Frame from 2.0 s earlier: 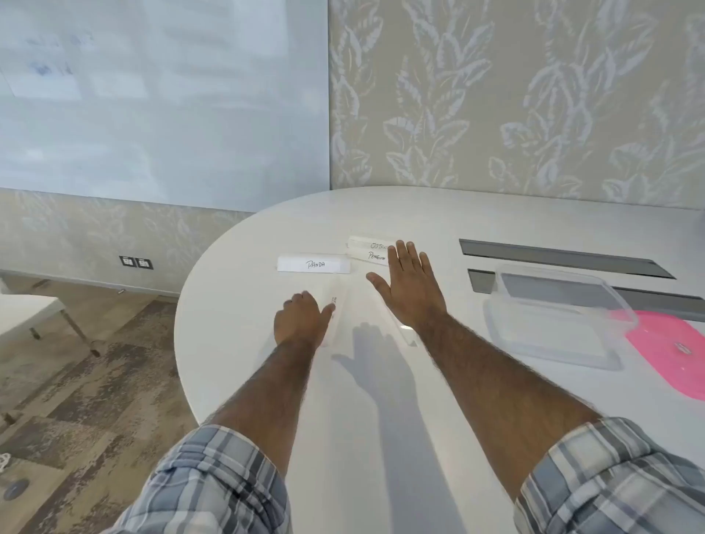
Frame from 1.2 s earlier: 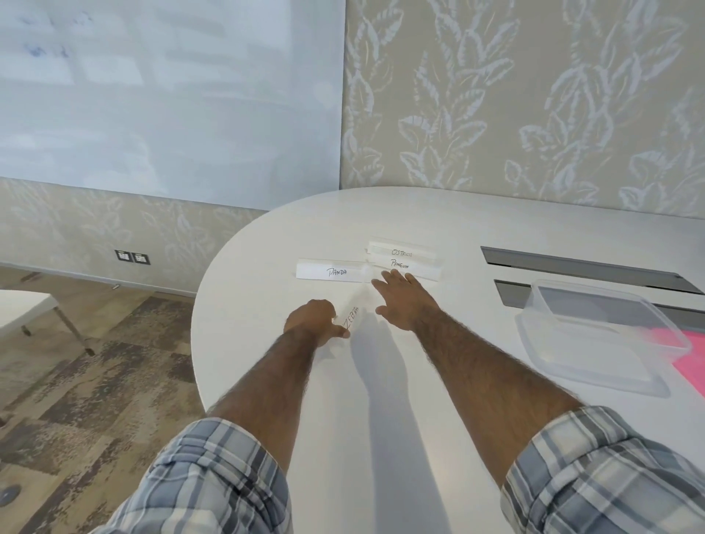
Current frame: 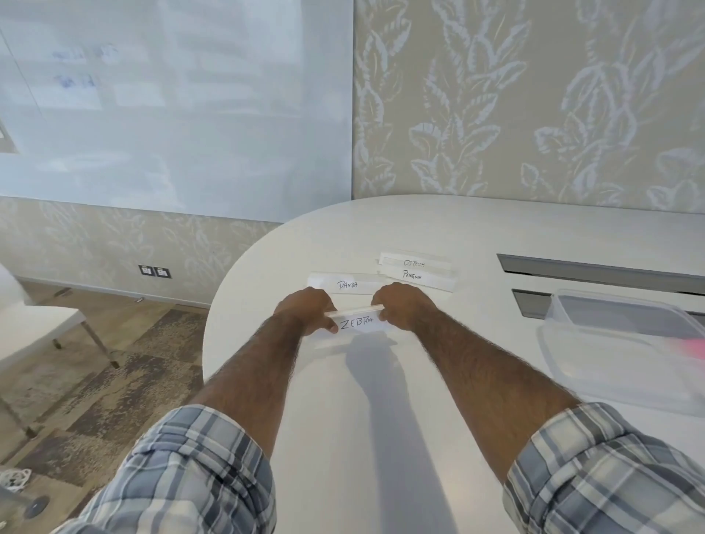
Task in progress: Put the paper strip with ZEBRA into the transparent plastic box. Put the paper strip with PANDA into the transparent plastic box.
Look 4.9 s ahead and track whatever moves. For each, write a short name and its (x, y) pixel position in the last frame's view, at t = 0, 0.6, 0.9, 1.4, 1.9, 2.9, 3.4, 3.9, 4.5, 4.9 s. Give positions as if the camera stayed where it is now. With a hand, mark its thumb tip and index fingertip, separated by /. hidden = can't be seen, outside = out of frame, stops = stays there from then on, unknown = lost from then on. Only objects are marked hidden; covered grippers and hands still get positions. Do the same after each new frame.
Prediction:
paper strip labeled ZEBRA: (352, 323) (457, 294) (555, 298) (656, 325) (640, 343) (641, 367) stops
left hand: (334, 331)/(332, 314) (436, 299)/(437, 283) (537, 302)/(537, 284) (633, 327)/(622, 307) (616, 343)/(605, 330) (604, 346)/(589, 341) (626, 330)/(609, 327) (535, 294)/(517, 266) (355, 277)/(351, 254) (328, 273)/(327, 255)
right hand: (385, 313)/(377, 305) (501, 291)/(490, 280) (614, 299)/(603, 284) outside/(697, 309) (689, 347)/(672, 330) (671, 353)/(684, 355) (664, 334)/(663, 327) (583, 298)/(583, 280) (433, 276)/(438, 253) (384, 268)/(387, 249)

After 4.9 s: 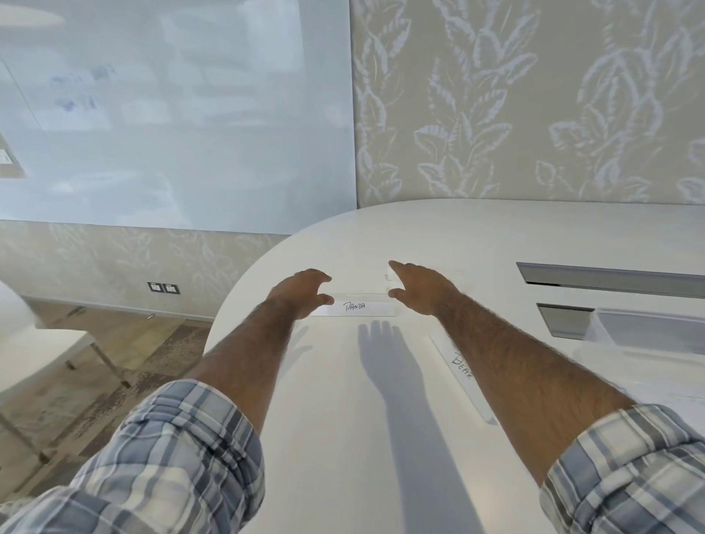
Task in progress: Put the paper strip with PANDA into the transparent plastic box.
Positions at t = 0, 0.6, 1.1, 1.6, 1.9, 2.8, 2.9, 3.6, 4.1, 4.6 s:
paper strip labeled PANDA: (354, 306) (351, 305) (353, 309) (359, 302) (375, 293) (580, 298) (628, 304) (701, 339) (677, 350) (664, 361)
left hand: (330, 298)/(329, 277) (334, 311)/(333, 286) (326, 315)/(331, 297) (331, 309)/(336, 291) (344, 303)/(349, 285) (540, 309)/(537, 283) (578, 314)/(574, 286) (652, 338)/(645, 314) (624, 345)/(624, 326) (611, 355)/(609, 337)
right hand: (392, 291)/(395, 269) (375, 301)/(380, 285) (377, 316)/(374, 299) (387, 306)/(383, 288) (405, 298)/(399, 278) (638, 309)/(616, 283) (684, 315)/(660, 291) outside outside/(701, 330) outside/(687, 346)

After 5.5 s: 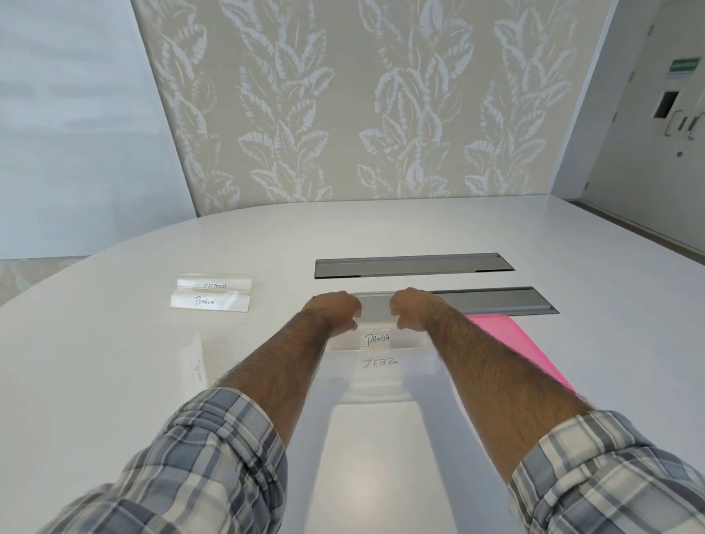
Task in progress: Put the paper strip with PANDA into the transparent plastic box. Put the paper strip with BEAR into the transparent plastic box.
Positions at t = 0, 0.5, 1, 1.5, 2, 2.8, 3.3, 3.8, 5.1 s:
paper strip labeled BEAR: (198, 367) (198, 367) (198, 367) (195, 376) (208, 379) (225, 342) (307, 305) (371, 309) (383, 334)
left hand: (353, 322)/(356, 312) (249, 307)/(254, 301) (179, 336)/(200, 318) (180, 356)/(208, 332) (181, 374)/(208, 344) (191, 346)/(213, 322) (276, 311)/(288, 288) (341, 314)/(345, 290) (352, 333)/(353, 320)
right hand: (406, 324)/(400, 315) (338, 301)/(345, 298) (214, 350)/(242, 338) (190, 405)/(218, 378) (225, 393)/(237, 367) (248, 352)/(255, 329) (344, 308)/(337, 285) (401, 303)/(394, 288) (409, 330)/(403, 317)

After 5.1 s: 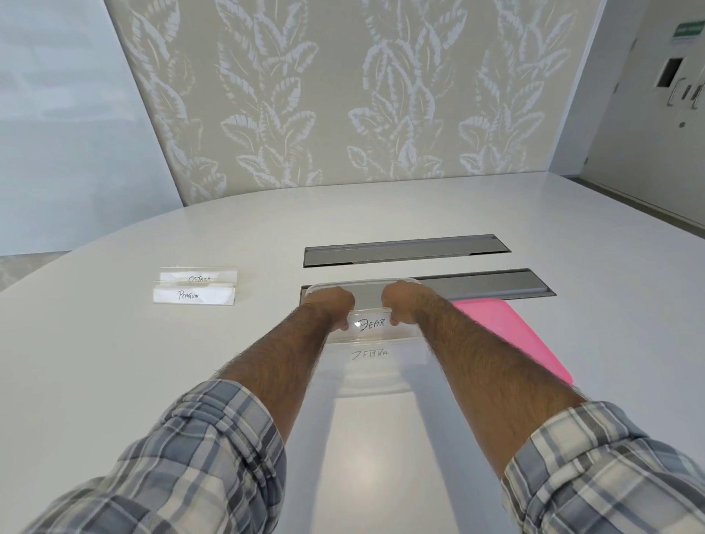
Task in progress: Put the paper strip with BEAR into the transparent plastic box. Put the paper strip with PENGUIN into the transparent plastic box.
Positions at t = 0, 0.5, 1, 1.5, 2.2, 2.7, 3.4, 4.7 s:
paper strip labeled PENGUIN: (194, 295) (194, 295) (194, 295) (194, 295) (194, 295) (190, 298) (177, 293) (369, 308)
left hand: (340, 324)/(341, 310) (345, 306)/(349, 292) (209, 291)/(213, 271) (130, 295)/(137, 276) (162, 297)/(174, 274) (165, 300)/(178, 281) (145, 295)/(160, 276) (338, 315)/(341, 291)
right hand: (399, 318)/(394, 306) (386, 306)/(383, 297) (297, 277)/(306, 264) (210, 278)/(224, 263) (213, 291)/(227, 279) (211, 298)/(219, 285) (205, 291)/(209, 274) (405, 301)/(392, 280)

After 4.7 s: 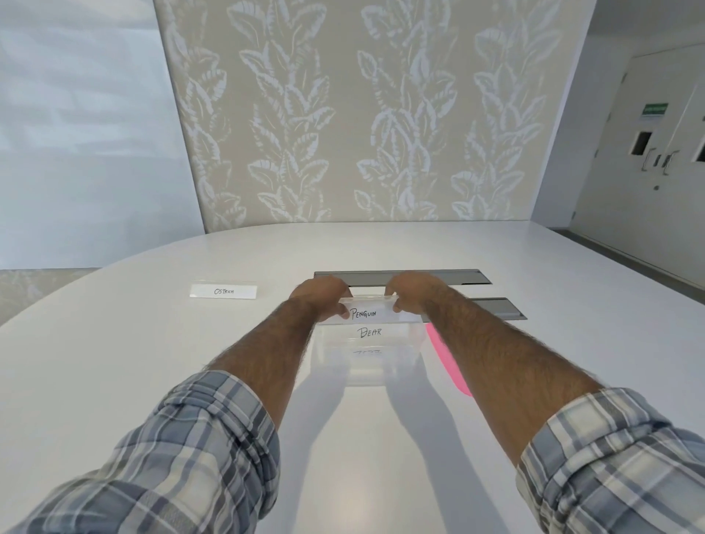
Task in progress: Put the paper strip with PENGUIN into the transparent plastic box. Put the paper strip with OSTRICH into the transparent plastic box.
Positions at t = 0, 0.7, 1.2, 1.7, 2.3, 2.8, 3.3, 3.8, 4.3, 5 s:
paper strip labeled PENGUIN: (369, 313) (369, 330) (371, 344) (368, 351) stops
left hand: (345, 315)/(348, 297) (346, 331)/(347, 320) (347, 337)/(349, 331) (342, 337)/(347, 337) (340, 302)/(345, 306) (258, 293)/(250, 265) (184, 280)/(180, 255) (192, 282)/(195, 263) (202, 291)/(208, 276) (193, 302)/(203, 290)
right hand: (398, 306)/(388, 291) (396, 323)/(388, 309) (399, 332)/(394, 327) (397, 338)/(397, 336) (388, 314)/(387, 310) (303, 295)/(315, 266) (240, 279)/(258, 252) (236, 280)/(255, 259) (240, 290)/(253, 279) (242, 303)/(247, 291)

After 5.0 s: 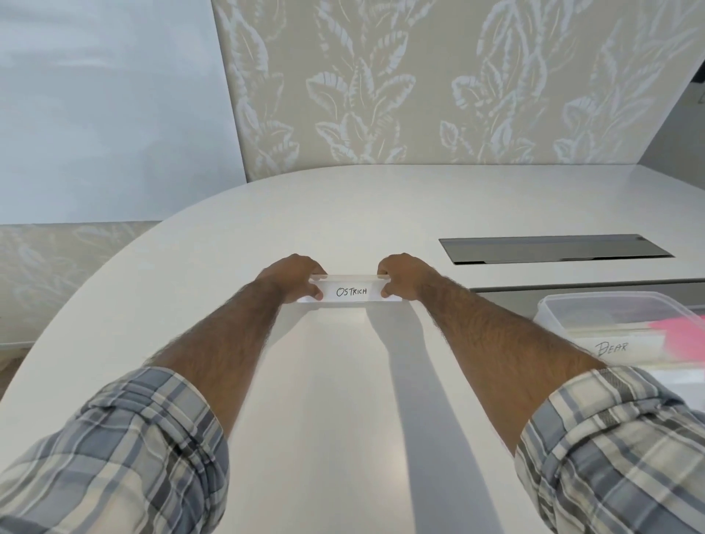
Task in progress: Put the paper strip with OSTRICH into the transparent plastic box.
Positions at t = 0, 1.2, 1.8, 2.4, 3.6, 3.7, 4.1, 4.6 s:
paper strip labeled OSTRICH: (351, 291) (605, 296) (690, 329) (681, 360) (669, 380) (674, 385) (681, 396) (683, 398)
left hand: (318, 296)/(321, 276) (560, 315)/(548, 284) (647, 335)/(623, 300) (632, 350)/(620, 339) (614, 368)/(598, 349) (614, 367)/(599, 350) (608, 364)/(604, 367) (651, 333)/(626, 315)
right hand: (386, 295)/(384, 276) (657, 292)/(624, 260) outside/(702, 295) outside/(694, 327) outside/(695, 352) outside outside (701, 339)/(685, 328)

